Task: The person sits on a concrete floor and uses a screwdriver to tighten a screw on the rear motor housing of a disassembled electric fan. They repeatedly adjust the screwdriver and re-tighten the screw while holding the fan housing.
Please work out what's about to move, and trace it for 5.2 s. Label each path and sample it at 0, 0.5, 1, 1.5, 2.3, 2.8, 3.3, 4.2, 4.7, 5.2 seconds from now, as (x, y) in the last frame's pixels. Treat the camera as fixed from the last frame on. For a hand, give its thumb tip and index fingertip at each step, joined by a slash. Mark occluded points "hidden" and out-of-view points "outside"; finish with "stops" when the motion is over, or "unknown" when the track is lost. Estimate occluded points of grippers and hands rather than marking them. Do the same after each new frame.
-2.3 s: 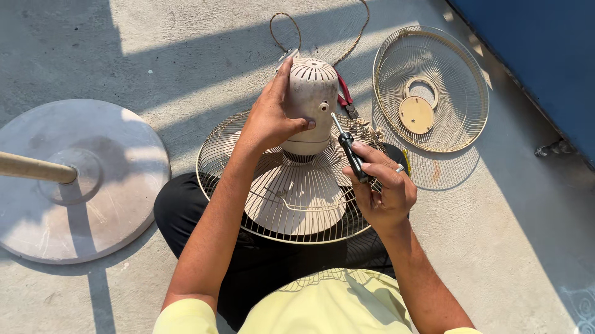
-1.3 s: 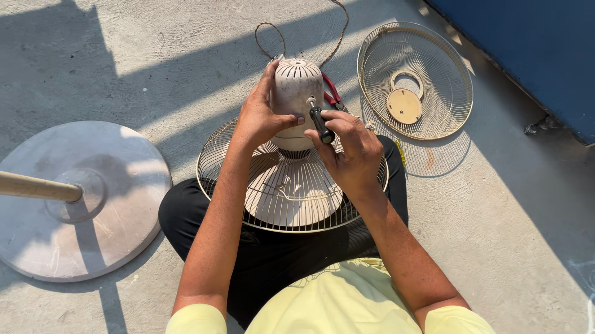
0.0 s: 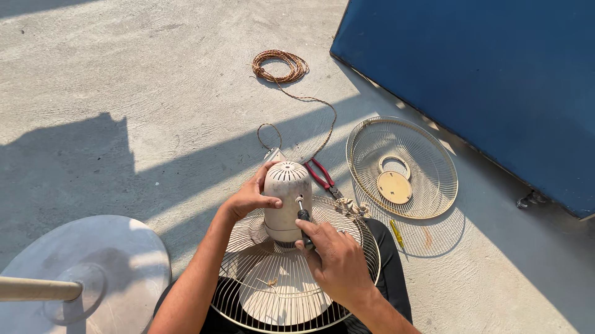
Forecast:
beige fan head with motor housing, blades and wire guard: (287, 234) (279, 225) (299, 234) (300, 232) (297, 227) (298, 227) (298, 227) (299, 227) (300, 231) (296, 234)
black-handled screwdriver: (305, 224) (318, 212) (342, 214) (347, 216) (347, 211) (344, 211) (341, 211) (340, 210) (348, 222) (339, 217)
left hand: (279, 207)/(279, 161) (289, 198)/(267, 153) (310, 203)/(284, 164) (310, 211)/(286, 166) (309, 207)/(284, 164) (308, 206)/(285, 164) (308, 206)/(284, 164) (311, 207)/(283, 164) (316, 213)/(288, 167) (313, 211)/(283, 168)
right hand: (296, 247)/(300, 223) (313, 225)/(320, 212) (342, 227)/(348, 213) (346, 227)/(359, 218) (347, 223)/(362, 220) (345, 223)/(359, 221) (346, 217)/(360, 215) (338, 221)/(343, 203) (339, 209)/(334, 217) (338, 219)/(343, 215)

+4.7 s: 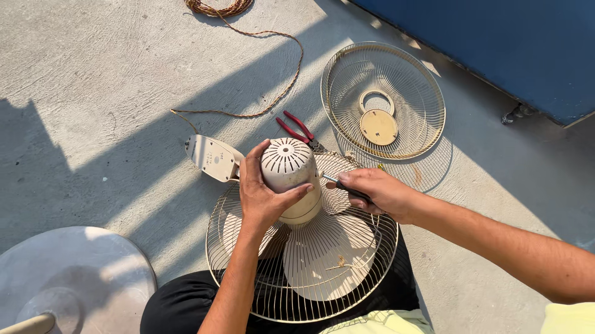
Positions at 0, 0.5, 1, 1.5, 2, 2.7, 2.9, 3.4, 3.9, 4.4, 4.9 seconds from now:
black-handled screwdriver: (347, 188) (337, 187) (338, 182) (339, 185) (340, 189) (342, 187) (346, 194) stops
left hand: (311, 187)/(267, 140) (306, 185)/(261, 142) (303, 182)/(259, 141) (307, 187)/(261, 141) (309, 190)/(263, 143) (310, 188)/(265, 142) (312, 196)/(266, 147) stops
right hand: (336, 177)/(330, 184) (337, 190)/(341, 183) (350, 193)/(338, 179) (332, 188)/(339, 178) (330, 192)/(337, 181) (327, 196)/(339, 185) (336, 189)/(341, 192) (343, 207)/(349, 191) (338, 209)/(345, 194) (344, 190)/(345, 193) (334, 205)/(345, 194)

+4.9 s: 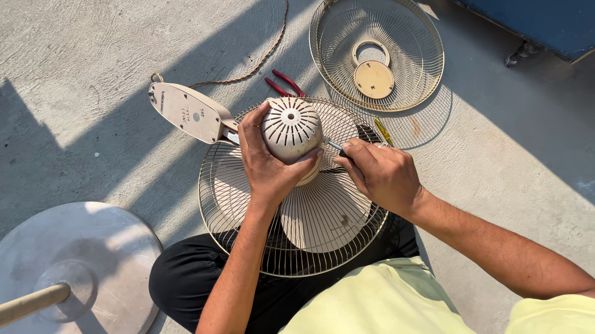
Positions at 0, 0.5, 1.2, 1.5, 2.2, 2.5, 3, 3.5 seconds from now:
black-handled screwdriver: (348, 154) (353, 153) (351, 153) (349, 150) (351, 146) (383, 145) (333, 125) (329, 130)
left hand: (318, 156)/(267, 106) (317, 159)/(264, 110) (316, 153)/(261, 109) (315, 152)/(259, 106) (311, 148)/(255, 104) (300, 138)/(248, 101) (304, 140)/(253, 99) (305, 141)/(254, 101)
right hand: (337, 162)/(348, 150) (343, 155)/(352, 135) (340, 157)/(349, 152) (343, 159)/(353, 142) (332, 150)/(345, 143) (377, 155)/(380, 130) (311, 130)/(317, 128) (313, 134)/(325, 129)

